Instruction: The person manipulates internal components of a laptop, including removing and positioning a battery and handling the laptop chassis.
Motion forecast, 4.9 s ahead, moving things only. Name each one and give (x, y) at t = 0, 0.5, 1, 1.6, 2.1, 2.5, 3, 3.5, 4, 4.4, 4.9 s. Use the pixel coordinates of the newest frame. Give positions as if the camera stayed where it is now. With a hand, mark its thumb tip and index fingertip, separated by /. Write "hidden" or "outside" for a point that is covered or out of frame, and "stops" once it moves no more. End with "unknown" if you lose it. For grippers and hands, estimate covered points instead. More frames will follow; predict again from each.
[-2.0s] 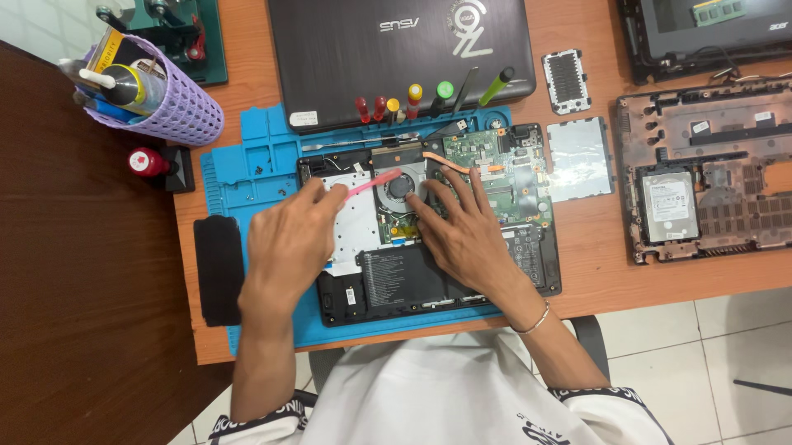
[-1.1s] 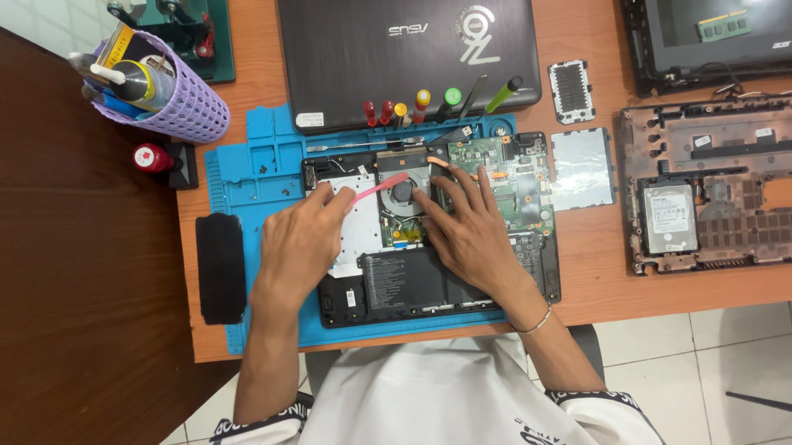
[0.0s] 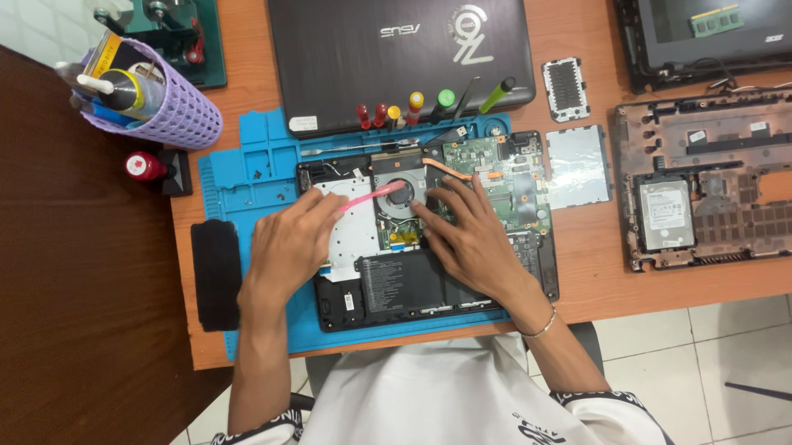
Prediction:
pink toothbrush: (369, 197) (377, 210) (400, 221) (408, 204) (401, 197) (397, 184) (395, 174) (397, 167) (374, 167) (354, 175) (346, 173)
left hand: (338, 214)/(341, 204) (344, 232)/(350, 219) (368, 234)/(375, 226) (364, 234)/(378, 213) (356, 223)/(369, 213) (358, 205)/(363, 201) (369, 195)/(367, 188) (373, 189)/(371, 180) (350, 191)/(349, 184) (331, 200)/(331, 193) (325, 202)/(323, 195)
right hand: (429, 236)/(413, 204) (443, 219)/(432, 195) (449, 216)/(445, 182) (457, 214)/(457, 173) (455, 213)/(455, 171) (456, 213)/(456, 174) (452, 219)/(439, 189) (451, 219)/(436, 188) (451, 220)/(430, 189) stops

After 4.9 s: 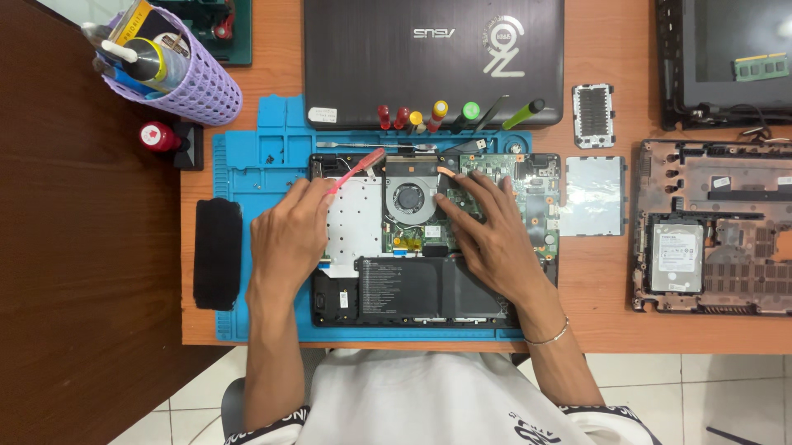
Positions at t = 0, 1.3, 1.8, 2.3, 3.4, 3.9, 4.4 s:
pink toothbrush: (354, 171) (357, 205) (356, 208) (357, 212) (380, 230) (407, 225) (415, 207)
left hand: (329, 197)/(328, 190) (332, 230)/(335, 218) (330, 231)/(333, 220) (332, 236)/(333, 225) (352, 251)/(355, 241) (376, 246)/(382, 232) (386, 229)/(387, 221)
right hand: (454, 230)/(436, 198) (432, 220)/(425, 180) (431, 220)/(423, 180) (428, 222)/(430, 184) (463, 218)/(452, 177) (478, 210)/(469, 190) (470, 205)/(457, 174)

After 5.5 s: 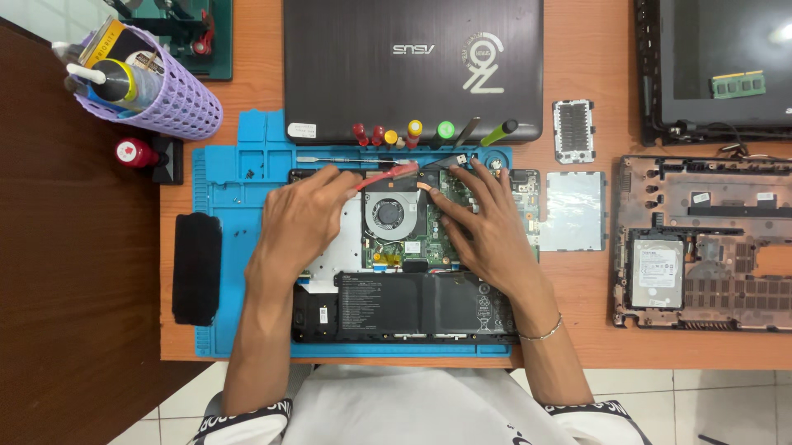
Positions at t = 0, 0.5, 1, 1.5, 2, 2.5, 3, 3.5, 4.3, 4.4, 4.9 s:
left hand: (354, 189)/(354, 182) (354, 187)/(357, 178) (358, 184)/(358, 178) (355, 186)/(356, 181) (354, 184)/(357, 179) (356, 186)/(363, 177) (350, 186)/(353, 181) (338, 185)/(342, 182) (341, 185)/(345, 183) stops

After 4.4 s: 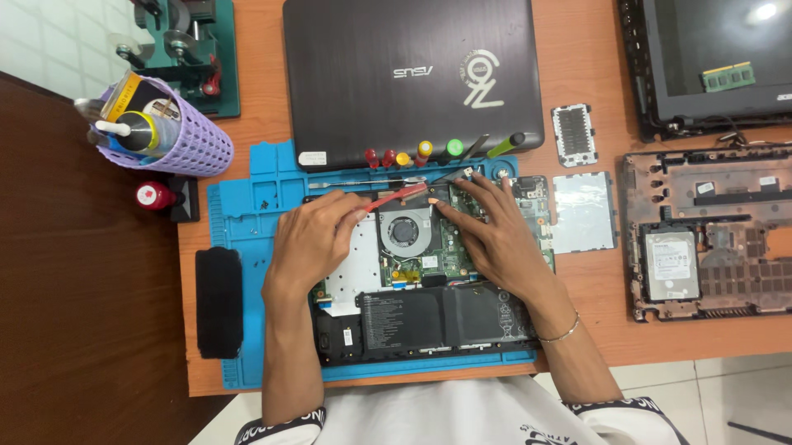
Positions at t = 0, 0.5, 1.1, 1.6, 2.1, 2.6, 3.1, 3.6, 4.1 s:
pink toothbrush: (391, 198) (390, 196) (372, 194) (366, 198) (376, 199) (392, 193) stops
left hand: (361, 211)/(366, 206) (362, 206)/(367, 203) (347, 207)/(350, 200) (343, 213)/(345, 206) (350, 212)/(353, 207) (363, 208)/(367, 202) stops

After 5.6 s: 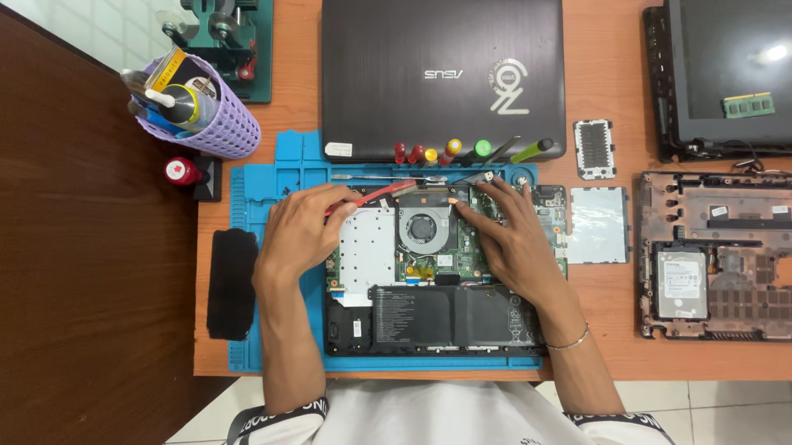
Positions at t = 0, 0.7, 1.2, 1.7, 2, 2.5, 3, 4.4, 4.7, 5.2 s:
pink toothbrush: (377, 193) (363, 195) (372, 195) (384, 194) (398, 195) (418, 195) (439, 196) (447, 222) (448, 222) (475, 238)
left hand: (354, 203)/(356, 199) (341, 207)/(343, 201) (349, 207)/(351, 200) (362, 204)/(363, 198) (374, 206)/(375, 198) (392, 205)/(395, 201) (409, 206)/(410, 199) (424, 253)/(425, 240) (431, 251)/(430, 244) (455, 268)/(454, 258)
right hand: (484, 234)/(457, 204) (486, 233)/(457, 203) (485, 234)/(458, 204) (486, 234)/(458, 204) (487, 235)/(460, 205) (487, 236)/(464, 208) (496, 237)/(486, 221) (508, 234)/(512, 221) (529, 233)/(531, 220) (540, 238)/(540, 226)

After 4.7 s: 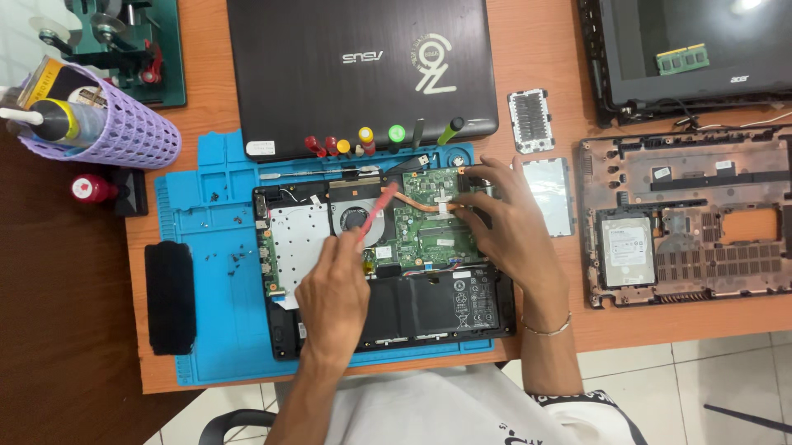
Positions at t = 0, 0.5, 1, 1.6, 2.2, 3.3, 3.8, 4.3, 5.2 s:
pink toothbrush: (374, 213) (405, 225) (422, 229) (415, 237) (412, 236) (436, 233) (446, 231) (439, 226) (422, 226)
left hand: (358, 244)/(358, 237) (386, 258)/(386, 248) (400, 263)/(399, 247) (391, 268)/(391, 253) (385, 268)/(387, 251) (408, 262)/(410, 248) (417, 258)/(420, 248) (413, 256)/(412, 242) (397, 255)/(397, 241)
right hand: (457, 215)/(457, 201) (471, 219)/(468, 207) (479, 219)/(476, 207) (477, 219)/(475, 206) (477, 220)/(475, 208) (483, 220)/(477, 206) (497, 214)/(490, 200) stops

